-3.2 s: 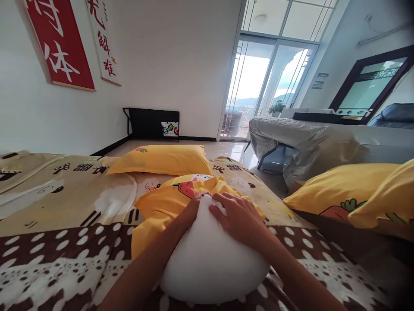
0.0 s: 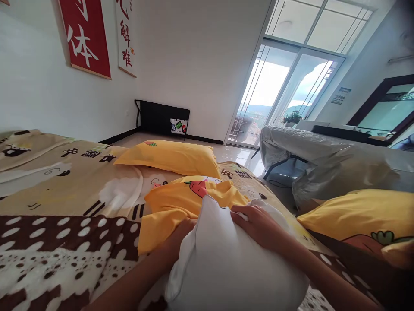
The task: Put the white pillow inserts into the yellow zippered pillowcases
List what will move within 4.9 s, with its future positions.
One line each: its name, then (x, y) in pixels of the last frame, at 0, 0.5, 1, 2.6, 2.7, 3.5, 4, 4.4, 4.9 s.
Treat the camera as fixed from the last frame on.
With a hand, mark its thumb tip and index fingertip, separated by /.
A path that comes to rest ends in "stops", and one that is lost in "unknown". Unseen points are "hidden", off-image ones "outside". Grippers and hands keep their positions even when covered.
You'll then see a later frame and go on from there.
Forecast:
white pillow insert: (230, 263) (229, 274) (228, 287) (283, 242) (282, 241) (221, 283) (226, 269) (237, 280) outside
yellow carrot-print pillowcase: (188, 200) (189, 201) (192, 207) (186, 196) (184, 196) (195, 199) (198, 199) (206, 203) (221, 222)
right hand: (231, 212)/(229, 218) (223, 224)/(225, 233) (219, 256)/(219, 263) (312, 214)/(302, 216) (311, 212)/(302, 213) (217, 234)/(216, 238) (222, 218)/(223, 220) (241, 223)/(240, 217) outside/(223, 276)

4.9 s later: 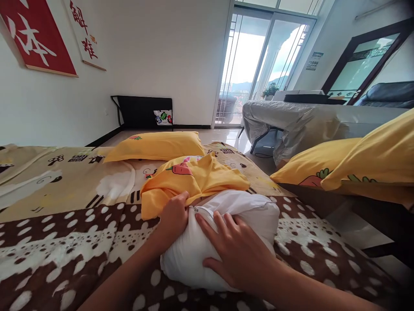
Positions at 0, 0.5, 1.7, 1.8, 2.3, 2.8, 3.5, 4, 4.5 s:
white pillow insert: (217, 240) (216, 223) (228, 209) (228, 207) (232, 207) (244, 206) (256, 201) (258, 199) (276, 199)
yellow carrot-print pillowcase: (191, 180) (189, 177) (196, 164) (198, 162) (197, 165) (200, 162) (216, 154) (212, 153) (218, 152)
left hand: (187, 205)/(190, 204) (188, 196)/(193, 194) (195, 171)/(193, 178) (197, 169)/(196, 177) (203, 176)/(205, 171) (214, 174)/(214, 180) (225, 174)/(232, 172) (211, 173)/(213, 168) (213, 168)/(217, 171)
right hand: (202, 262)/(197, 214) (197, 206)/(200, 207) (218, 184)/(221, 173) (218, 181)/(224, 176) (224, 178)/(230, 176) (253, 209)/(256, 176) (237, 187)/(248, 178) (238, 187)/(248, 166) (222, 200)/(225, 175)

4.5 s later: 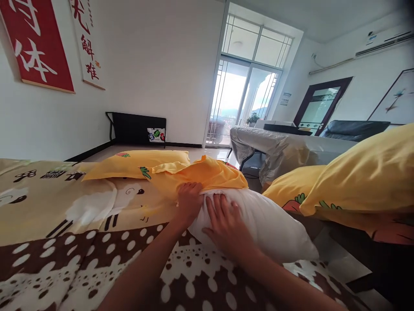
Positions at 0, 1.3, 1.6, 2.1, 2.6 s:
white pillow insert: (256, 226) (263, 226) (254, 230) (243, 223) (235, 212)
yellow carrot-print pillowcase: (202, 175) (214, 175) (210, 177) (198, 178) (180, 185)
left hand: (197, 191)/(201, 195) (208, 193)/(212, 197) (200, 196)/(206, 199) (203, 199)/(208, 195) (186, 208)/(191, 198)
right hand: (204, 227)/(208, 200) (221, 203)/(232, 196) (239, 226)/(236, 211) (232, 215)/(231, 192) (203, 223)/(198, 200)

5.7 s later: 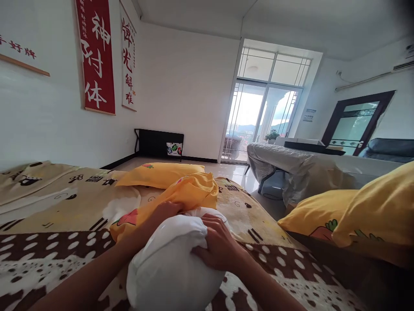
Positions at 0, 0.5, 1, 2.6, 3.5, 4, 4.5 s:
white pillow insert: (178, 263) (183, 265) (189, 271) hidden (170, 242) (182, 222) (186, 222)
yellow carrot-print pillowcase: (175, 199) (184, 198) (174, 206) (123, 193) (164, 198) (167, 192) (165, 184)
left hand: (185, 219)/(184, 219) (191, 212)/(185, 214) (186, 232)/(186, 232) (157, 221)/(161, 228) (139, 239)/(145, 235) (146, 235)/(152, 233) (143, 214)/(145, 214)
right hand: (187, 243)/(190, 237) (187, 239)/(185, 226) (195, 229)/(195, 233) unknown

